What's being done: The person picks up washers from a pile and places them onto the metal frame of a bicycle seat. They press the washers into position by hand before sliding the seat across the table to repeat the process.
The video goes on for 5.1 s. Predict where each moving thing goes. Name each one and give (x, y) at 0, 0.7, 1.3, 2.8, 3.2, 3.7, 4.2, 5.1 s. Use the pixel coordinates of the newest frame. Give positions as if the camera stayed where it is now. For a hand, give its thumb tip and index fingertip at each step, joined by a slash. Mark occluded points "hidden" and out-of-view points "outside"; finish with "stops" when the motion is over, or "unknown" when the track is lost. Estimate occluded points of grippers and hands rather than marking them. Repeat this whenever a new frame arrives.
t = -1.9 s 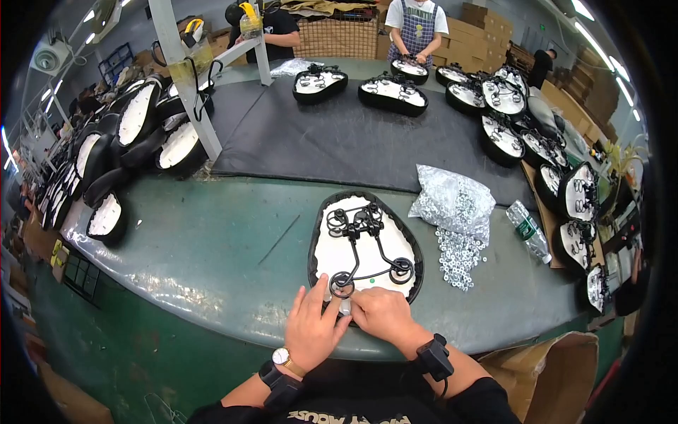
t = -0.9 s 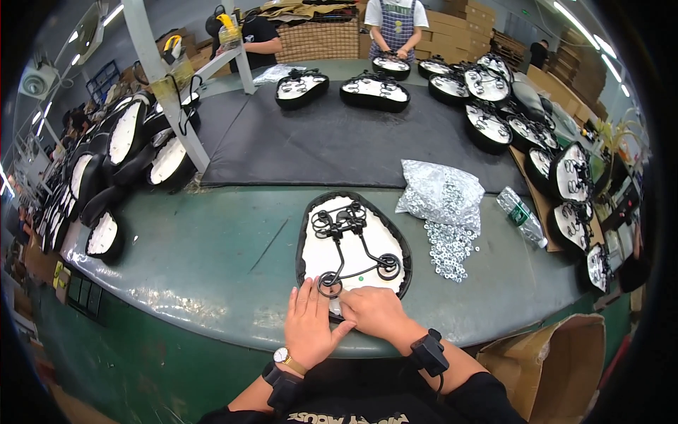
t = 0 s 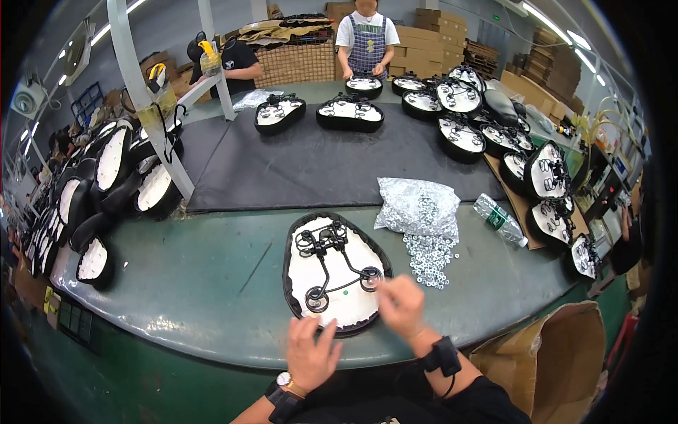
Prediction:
black bicycle seat with white underside and springs: (336, 270) (327, 273) (309, 273) (302, 270) (303, 273) (303, 270) (303, 271) (291, 258)
small silver washer: hidden hidden (414, 271) (328, 284) hidden hidden hidden hidden
left hand: (339, 346)/(333, 320) (331, 340)/(337, 327) (341, 335)/(335, 311) (321, 329)/(309, 300) (321, 333)/(315, 312) (322, 328)/(314, 307) (319, 324)/(312, 309) (306, 312)/(289, 290)
right hand: (378, 291)/(373, 280) (412, 247)/(409, 238) (415, 278)/(417, 276) (332, 294)/(328, 290) (331, 297)/(329, 294) (325, 296)/(319, 292) (329, 293)/(319, 289) (313, 314)/(306, 293)

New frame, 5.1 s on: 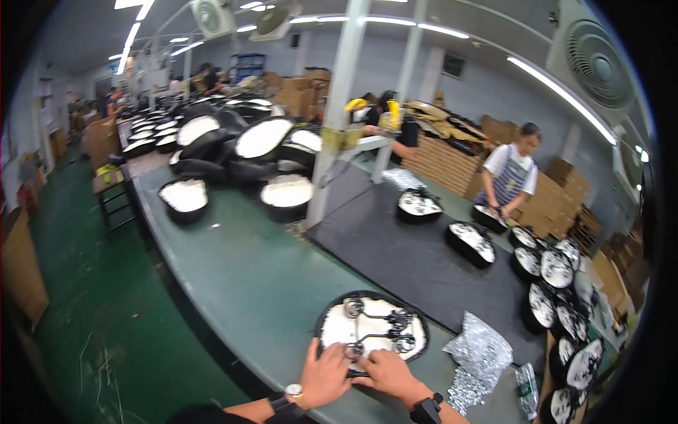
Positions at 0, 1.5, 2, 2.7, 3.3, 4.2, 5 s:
black bicycle seat with white underside and springs: (372, 333) (377, 335) (375, 336) (380, 356) (379, 360) (398, 354) (396, 352)
small silver washer: hidden hidden hidden hidden hidden (387, 398) (370, 373)
left hand: (350, 379)/(353, 355) (347, 381)/(353, 350) (343, 381)/(348, 350) (316, 350)/(319, 341) (370, 421)/(370, 413) (379, 406)/(382, 398) (365, 375)/(365, 373)
right hand: (353, 384)/(360, 364) (353, 386)/(363, 368) (353, 387)/(355, 374) (393, 412)/(401, 398) (415, 420)/(416, 420) (388, 396)/(390, 395) (380, 383)/(382, 380)

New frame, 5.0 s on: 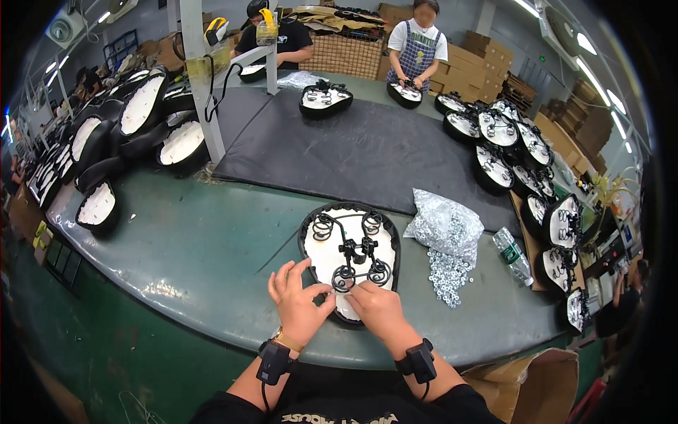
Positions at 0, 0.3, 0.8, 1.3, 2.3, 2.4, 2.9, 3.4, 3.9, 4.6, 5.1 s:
black bicycle seat with white underside and springs: (350, 258) (351, 255) (363, 253) (372, 254) (364, 254) (365, 256) (362, 253) (360, 253) (358, 254) (353, 253) (353, 253)
left hand: (331, 295)/(329, 292) (333, 292)/(332, 288) (339, 285)/(336, 279) (347, 281)/(343, 274) (348, 305)/(345, 281) (355, 306)/(348, 283) (357, 305)/(343, 284) (356, 300)/(346, 277) (358, 300)/(346, 276) (342, 300)/(340, 279) (341, 303)/(338, 279)
right hand: (351, 297)/(351, 292) (349, 292)/(346, 286) (352, 291)/(353, 283) (350, 294)/(354, 275) (356, 294)/(351, 281) (357, 293)/(353, 281) (354, 298)/(353, 294) (351, 297)/(350, 289) (354, 298)/(352, 287) (350, 296)/(345, 287) (350, 299)/(345, 286)

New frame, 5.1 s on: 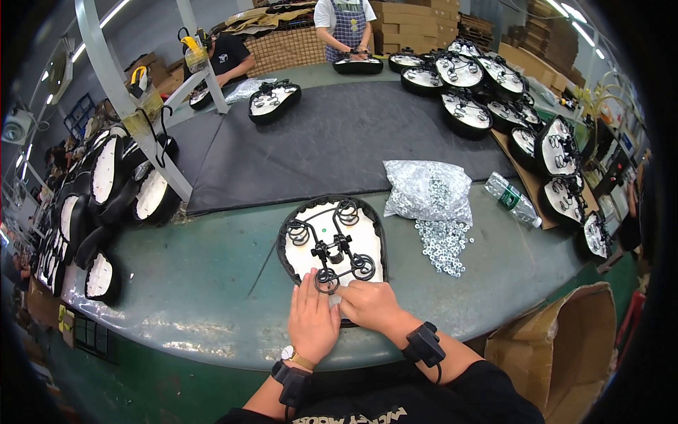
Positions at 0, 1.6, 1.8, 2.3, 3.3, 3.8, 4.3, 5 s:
black bicycle seat with white underside and springs: (333, 252) (340, 270) stops
small silver washer: hidden (409, 281) (362, 305) hidden hidden hidden hidden hidden
left hand: (335, 306)/(325, 282) (337, 336)/(324, 316) (338, 331)/(330, 308) (343, 328)/(335, 307) (344, 325)/(338, 299) (347, 328)/(334, 303) (345, 327)/(330, 301) (298, 308)/(283, 284)
right hand: (343, 299)/(334, 287) (409, 288)/(410, 283) (365, 306)/(364, 300) (354, 297)/(355, 291) (356, 324)/(353, 303) (352, 328)/(351, 307) (354, 327)/(348, 310) (367, 303)/(362, 303)

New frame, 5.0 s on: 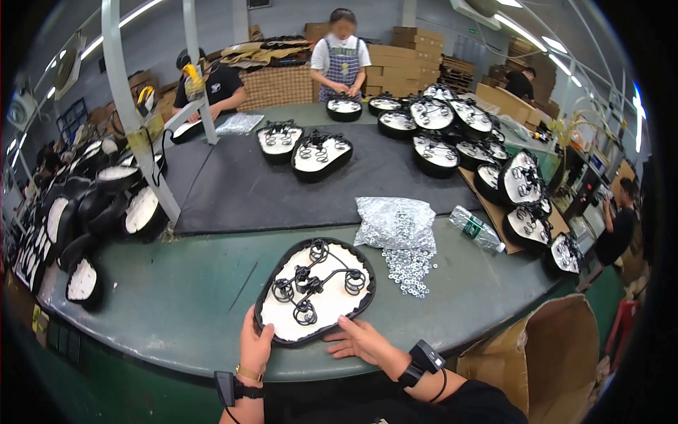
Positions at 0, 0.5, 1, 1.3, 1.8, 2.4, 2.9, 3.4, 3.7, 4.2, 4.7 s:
black bicycle seat with white underside and springs: (315, 290) (493, 285) (525, 403) hidden hidden hidden hidden hidden hidden hidden hidden
black bicycle seat with white underside and springs: (321, 156) (321, 156) (321, 156) (321, 156) (321, 156) (322, 201) (318, 304) (320, 293) stops
small silver washer: hidden hidden hidden hidden hidden hidden hidden (399, 300) (376, 310) hidden hidden
left hand: (274, 325)/(260, 304) (336, 347)/(341, 332) (341, 345)/(345, 336) (331, 336)/(334, 328) (323, 313)/(325, 309) (321, 313)/(323, 304) (326, 372)/(314, 358) (326, 356)/(318, 342) (336, 354)/(329, 336) (362, 347)/(345, 309) (366, 340)/(348, 304)
right hand: (338, 320)/(334, 323) (497, 328)/(487, 317) (518, 415)/(516, 419) (561, 349)/(561, 342) (338, 174)/(341, 181) (343, 230)/(335, 234) (378, 325)/(371, 320) (401, 303)/(402, 299) (380, 315)/(381, 307) (359, 308)/(357, 301) (351, 306)/(351, 297)

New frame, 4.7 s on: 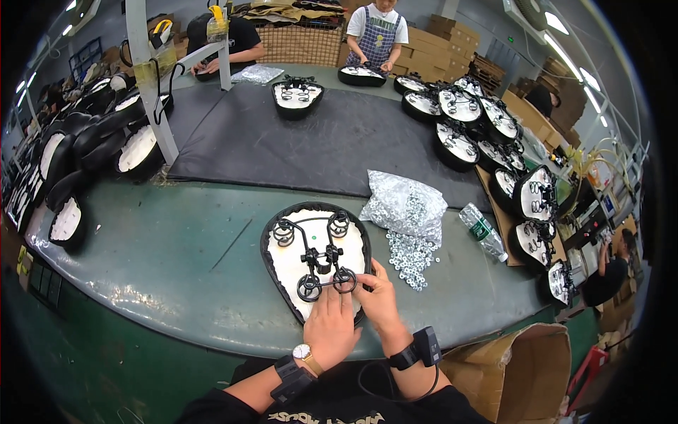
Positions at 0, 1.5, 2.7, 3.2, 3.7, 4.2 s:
black bicycle seat with white underside and springs: (316, 260) (297, 247) (297, 250) (310, 263) stops
small silver washer: hidden hidden hidden hidden (337, 326) (321, 325)
left hand: (354, 325)/(343, 284) (307, 307)/(297, 275) (296, 315)/(287, 283) (342, 335)/(338, 328) (334, 332)/(332, 322) (318, 329)/(318, 328)
right hand: (345, 285)/(346, 275) (309, 304)/(306, 266) (314, 307)/(311, 294) (401, 279)/(403, 276) (338, 323)/(337, 326) (324, 330)/(322, 321)

